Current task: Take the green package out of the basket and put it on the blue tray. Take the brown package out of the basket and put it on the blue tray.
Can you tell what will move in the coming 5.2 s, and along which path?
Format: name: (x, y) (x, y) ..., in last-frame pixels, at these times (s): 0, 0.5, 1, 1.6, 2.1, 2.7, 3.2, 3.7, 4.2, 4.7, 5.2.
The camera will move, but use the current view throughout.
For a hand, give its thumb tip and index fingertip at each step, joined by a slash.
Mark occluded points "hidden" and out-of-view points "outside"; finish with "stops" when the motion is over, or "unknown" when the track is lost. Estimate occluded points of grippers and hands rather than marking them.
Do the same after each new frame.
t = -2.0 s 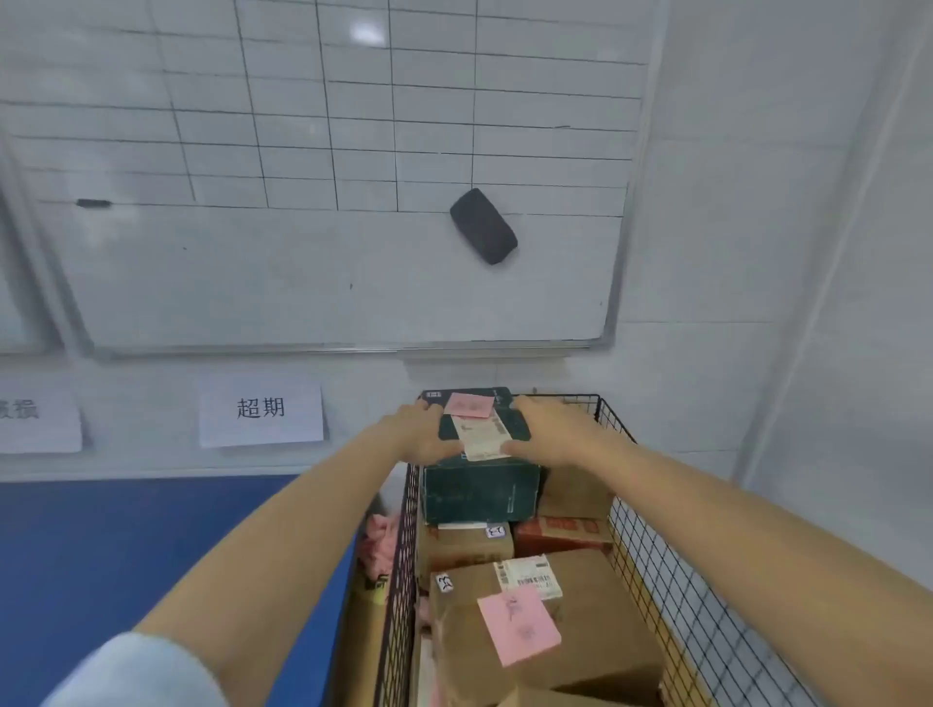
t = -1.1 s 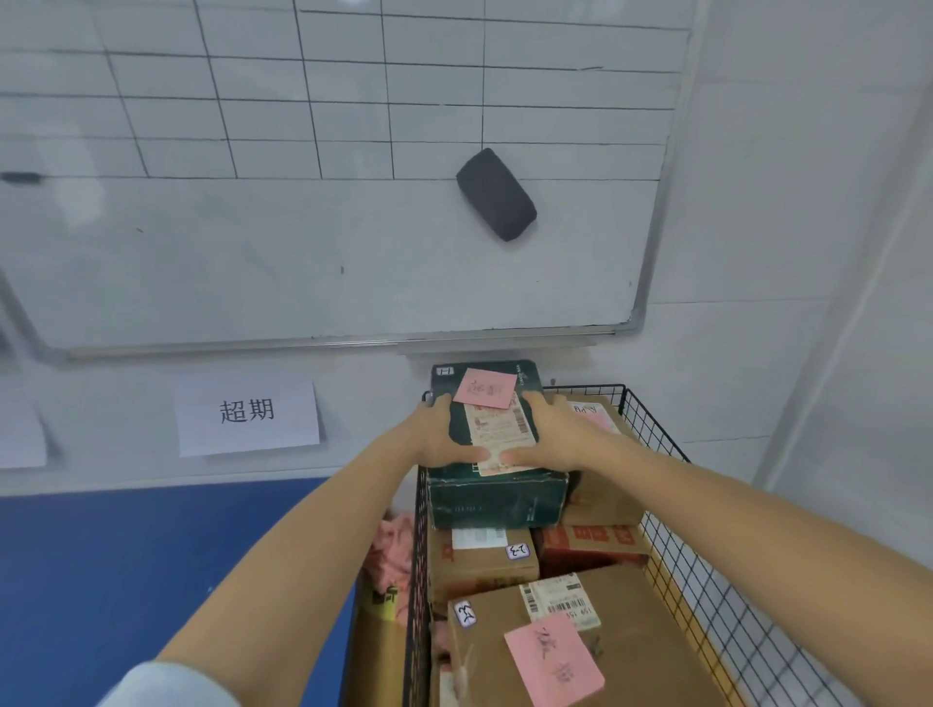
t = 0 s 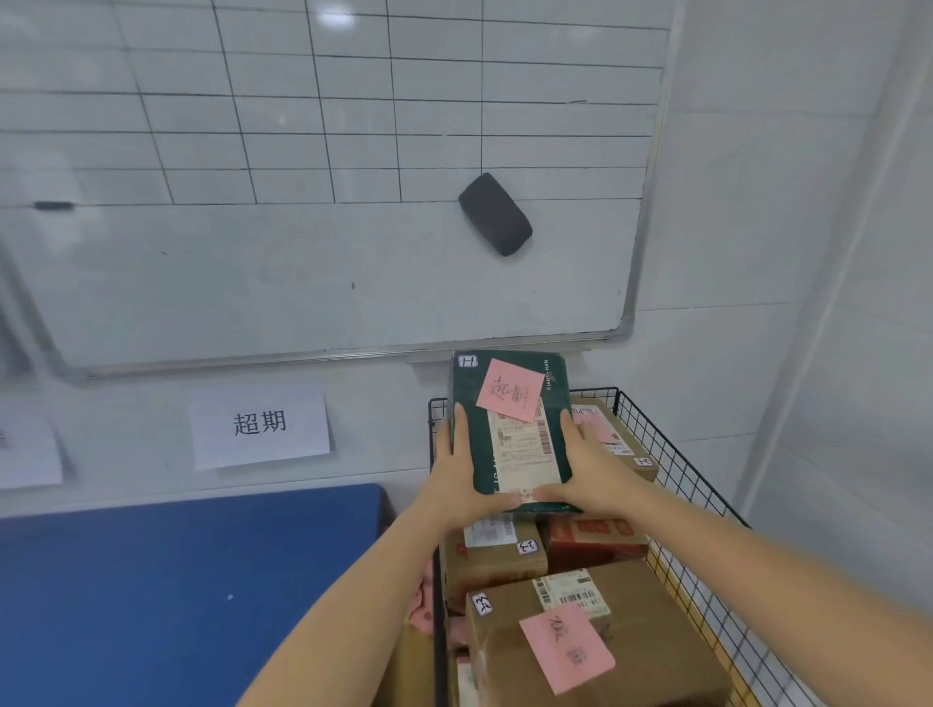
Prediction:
dark green box: (513, 433) (511, 409) (517, 409) (471, 362) (303, 397) (123, 465) (137, 507) (160, 511) (183, 524) (167, 527) (184, 527)
left hand: (530, 497)/(458, 398) (535, 478)/(463, 391) (530, 472)/(459, 381) (477, 420)/(401, 320) (304, 451)/(227, 354) (86, 511)/(60, 424) (100, 540)/(88, 464) (123, 535)/(107, 472) (131, 545)/(124, 488) (131, 507)/(131, 455) (240, 436)/(252, 380)
right hand: (524, 497)/(550, 404) (529, 473)/(552, 380) (539, 456)/(553, 385) (515, 382)/(529, 290) (328, 407)/(344, 315) (86, 471)/(146, 386) (92, 510)/(133, 440) (125, 531)/(175, 464) (156, 553)/(195, 515) (150, 524)/(193, 470) (258, 463)/(298, 388)

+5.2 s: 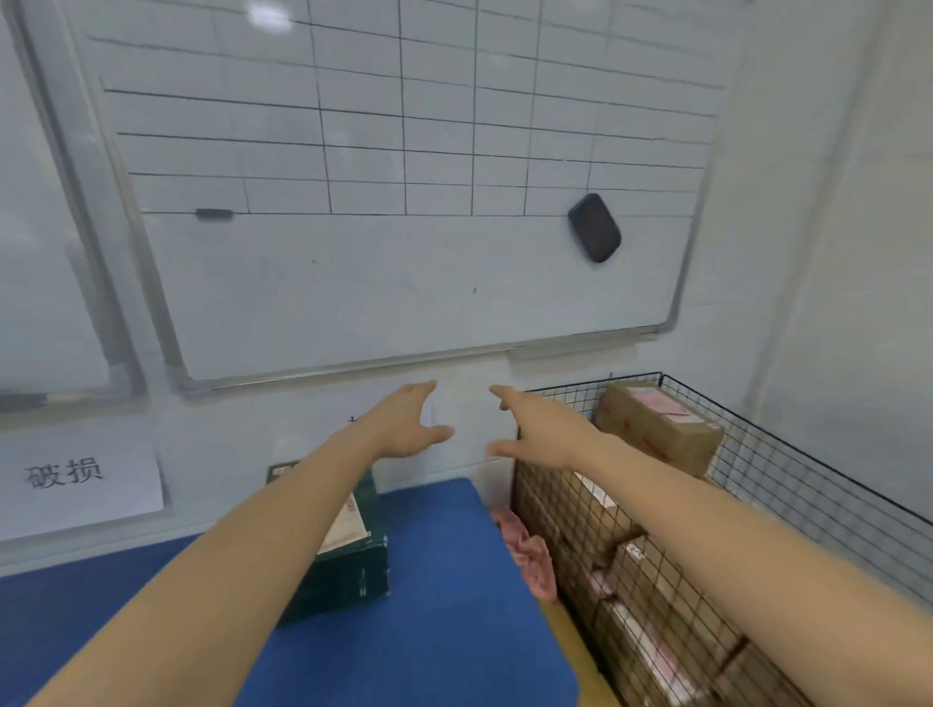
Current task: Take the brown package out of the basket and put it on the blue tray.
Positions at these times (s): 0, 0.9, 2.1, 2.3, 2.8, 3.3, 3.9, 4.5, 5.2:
small brown cardboard box: (657, 427) (659, 430) (613, 410) (602, 433) (602, 436) (603, 409) (604, 358) (489, 412) (449, 472)
left hand: (453, 425)/(432, 377) (715, 410)/(673, 396) (694, 416)/(632, 375) (686, 442)/(621, 400) (672, 447)/(610, 407) (671, 423)/(611, 376) (668, 384)/(603, 326) (538, 436)/(463, 379) (472, 486)/(424, 440)
right hand: (483, 446)/(490, 380) (752, 416)/(739, 377) (694, 417)/(676, 375) (685, 445)/(662, 394) (685, 444)/(662, 400) (690, 410)/(671, 360) (727, 386)/(703, 328) (577, 427)/(569, 360) (473, 484)/(472, 442)

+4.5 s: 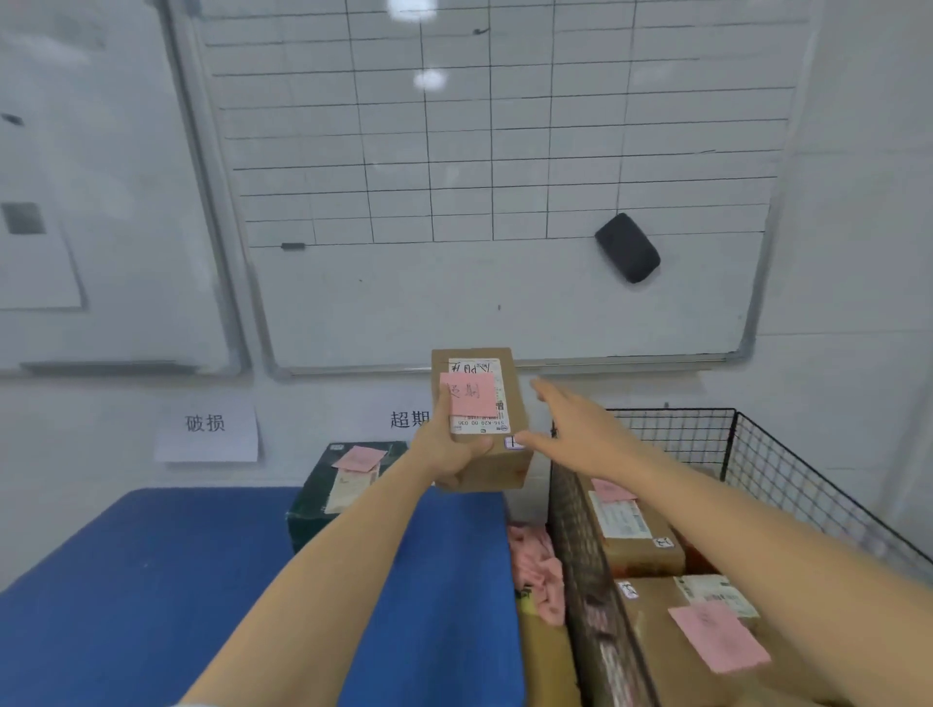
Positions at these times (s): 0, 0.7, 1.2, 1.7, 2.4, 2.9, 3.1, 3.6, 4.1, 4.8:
small brown cardboard box: (480, 417) (454, 468) (444, 477) (438, 497) (434, 491) stops
long brown cardboard box: (627, 525) (627, 525) (627, 525) (627, 525) (627, 525) (627, 525) (627, 525) (627, 525) (621, 505) (629, 499)
left hand: (497, 440)/(444, 381) (459, 483)/(433, 437) (453, 491)/(419, 449) (446, 501)/(421, 473) (436, 497)/(419, 465) (491, 434)/(476, 397) (558, 435)/(542, 400) (680, 482)/(637, 440) (642, 528)/(595, 482) (656, 522)/(608, 478)
right hand: (513, 432)/(529, 372) (452, 479)/(468, 444) (449, 499)/(450, 458) (447, 504)/(446, 476) (439, 497)/(439, 470) (497, 431)/(517, 385) (584, 431)/(611, 383) (687, 488)/(695, 443) (659, 535)/(650, 496) (663, 533)/(654, 482)

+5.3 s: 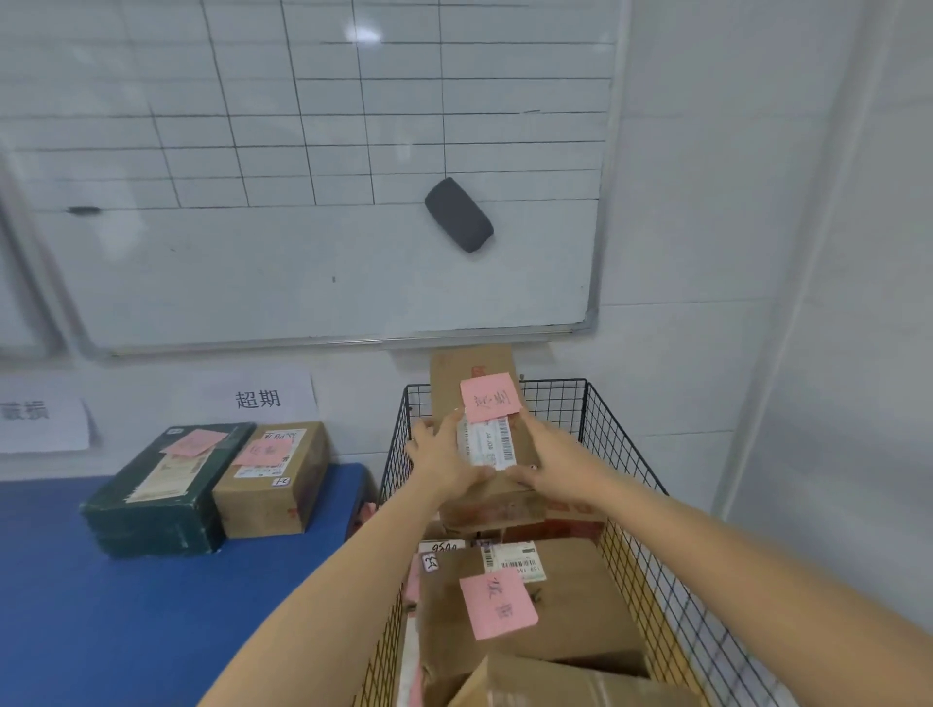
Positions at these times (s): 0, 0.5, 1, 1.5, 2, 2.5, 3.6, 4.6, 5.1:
long brown cardboard box: (484, 437) (506, 519) (506, 519) (493, 451) (456, 409) (251, 524) (22, 637) (159, 580) (180, 573)
left hand: (491, 468)/(457, 409) (517, 557)/(479, 484) (526, 552)/(472, 487) (512, 494)/(455, 419) (470, 466)/(406, 370) (263, 630)/(140, 486) (8, 643)/outside (103, 560)/(83, 542) (102, 574)/(64, 564)
right hand: (505, 471)/(504, 399) (523, 549)/(527, 466) (523, 525)/(525, 452) (516, 461)/(530, 395) (457, 441)/(488, 347) (236, 619)/(280, 455) (28, 667)/(94, 567) (159, 593)/(202, 535) (180, 591)/(214, 540)

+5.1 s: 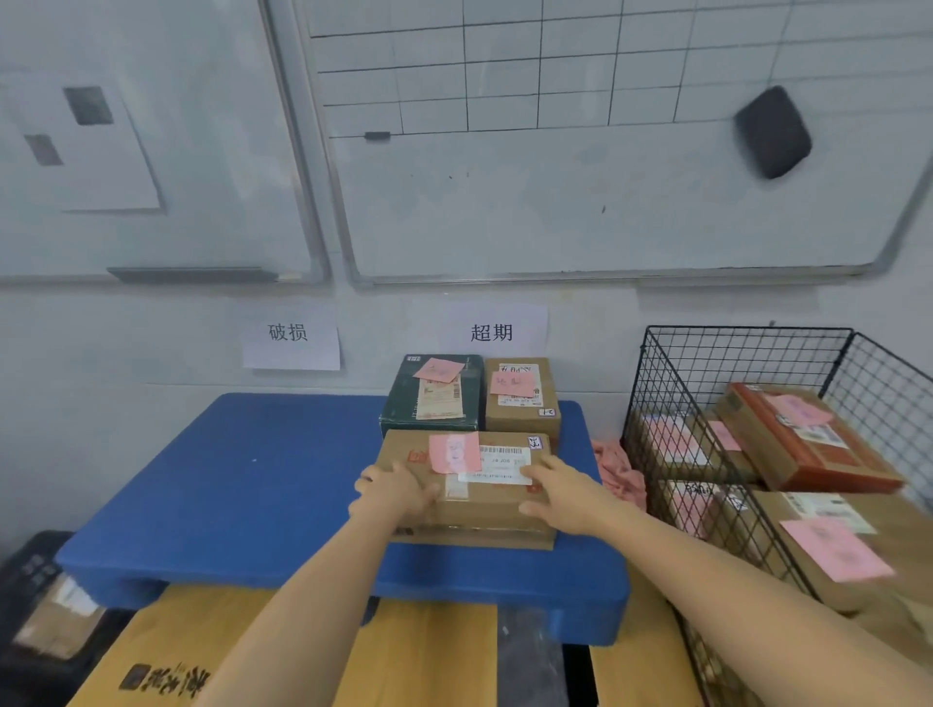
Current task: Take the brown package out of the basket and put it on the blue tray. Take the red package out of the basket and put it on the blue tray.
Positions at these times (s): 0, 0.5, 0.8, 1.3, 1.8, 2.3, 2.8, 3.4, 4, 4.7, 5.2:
red and brown printed box: (806, 437) (806, 437) (806, 437) (806, 437) (787, 441) (774, 439) (791, 390) (823, 400) (788, 333) (461, 348) (268, 368)
left hand: (435, 480)/(389, 468) (548, 379)/(522, 346) (675, 374)/(644, 333) (876, 389)/(840, 350) (848, 444)/(803, 410) (824, 447)/(772, 411) (844, 425)/(792, 369) (871, 458)/(799, 379) (817, 394)/(746, 310) (463, 403)/(421, 335) (260, 406)/(243, 352)
right hand: (519, 502)/(522, 460) (576, 427)/(585, 381) (728, 405)/(749, 349) (903, 429)/(912, 387) (851, 450)/(837, 423) (820, 444)/(823, 427) (849, 417)/(852, 371) (919, 437)/(931, 382) (892, 354)/(911, 270) (489, 362)/(504, 310) (267, 372)/(284, 329)

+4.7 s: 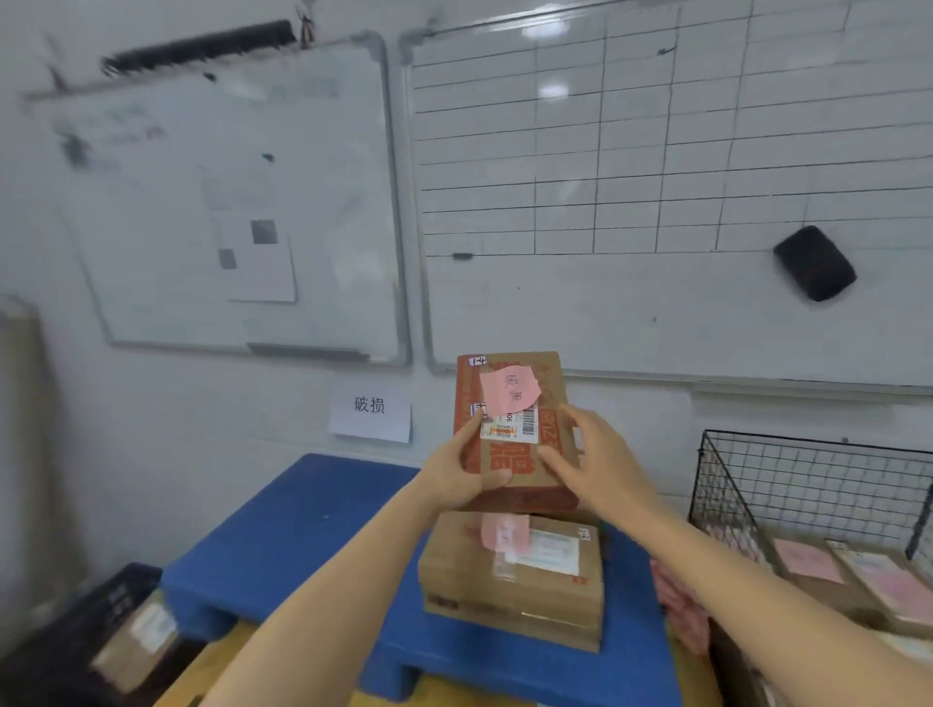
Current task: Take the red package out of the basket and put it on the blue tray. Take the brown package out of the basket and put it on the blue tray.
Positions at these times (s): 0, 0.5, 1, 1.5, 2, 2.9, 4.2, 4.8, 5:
red and brown printed box: (513, 430) (363, 435) (310, 447) (312, 461) (297, 462) (269, 454) hidden hidden hidden
left hand: (511, 478)/(480, 417) (343, 463)/(335, 417) (288, 469)/(289, 435) (289, 475)/(304, 447) (279, 475)/(291, 452) (314, 417)/(321, 387) outside/(932, 480) (929, 671)/(877, 585) (923, 690)/(873, 612)
right hand: (535, 444)/(551, 401) (353, 435)/(371, 401) (305, 446)/(321, 418) (300, 458)/(325, 435) (290, 470)/(311, 445) (324, 426)/(352, 396) outside outside outside

